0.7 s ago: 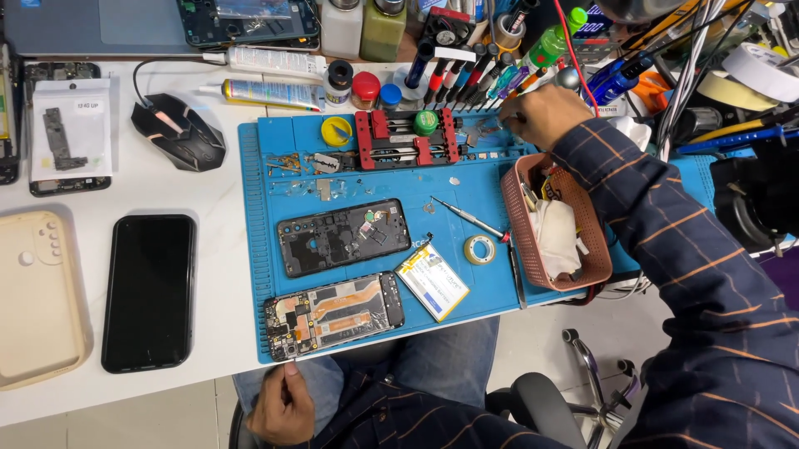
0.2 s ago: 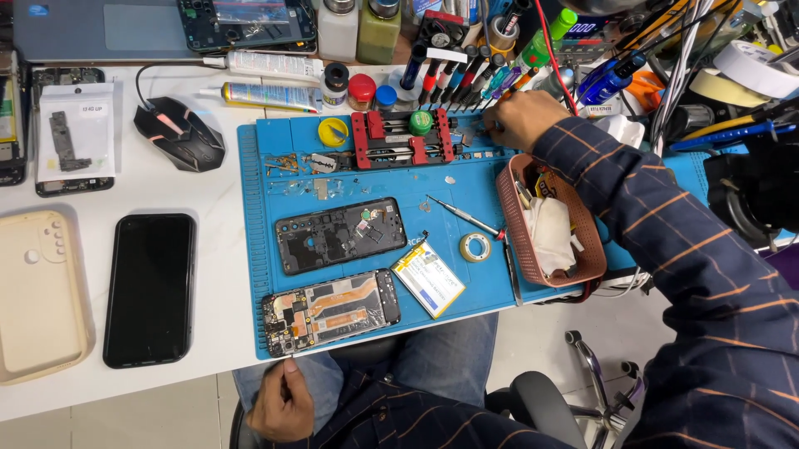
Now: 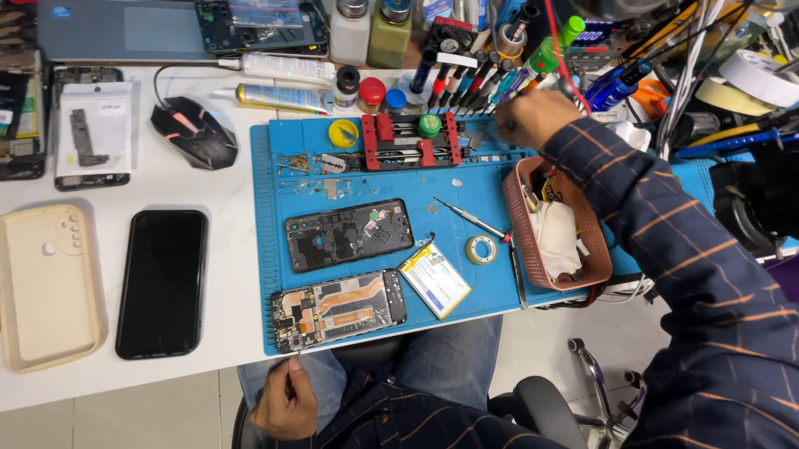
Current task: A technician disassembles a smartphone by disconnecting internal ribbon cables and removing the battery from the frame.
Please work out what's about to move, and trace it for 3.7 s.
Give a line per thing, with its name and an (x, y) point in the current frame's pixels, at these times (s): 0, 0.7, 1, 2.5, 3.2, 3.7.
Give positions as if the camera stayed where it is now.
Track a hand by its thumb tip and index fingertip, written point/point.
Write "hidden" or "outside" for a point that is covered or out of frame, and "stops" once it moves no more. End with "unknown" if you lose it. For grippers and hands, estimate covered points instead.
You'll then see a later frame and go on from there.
small thin metal pry blade: hidden (507, 128) (496, 133) hidden (473, 144) (476, 144)
left hand: (293, 362)/(291, 366) (292, 362)/(292, 366) (292, 363)/(292, 366) (295, 361)/(295, 364) (297, 361)/(296, 365) (338, 378)/(340, 377)
right hand: (501, 132)/(513, 138) (511, 130)/(507, 130) (505, 129)/(501, 129) (502, 129)/(503, 141) (479, 148)/(481, 153) (497, 152)/(493, 149)

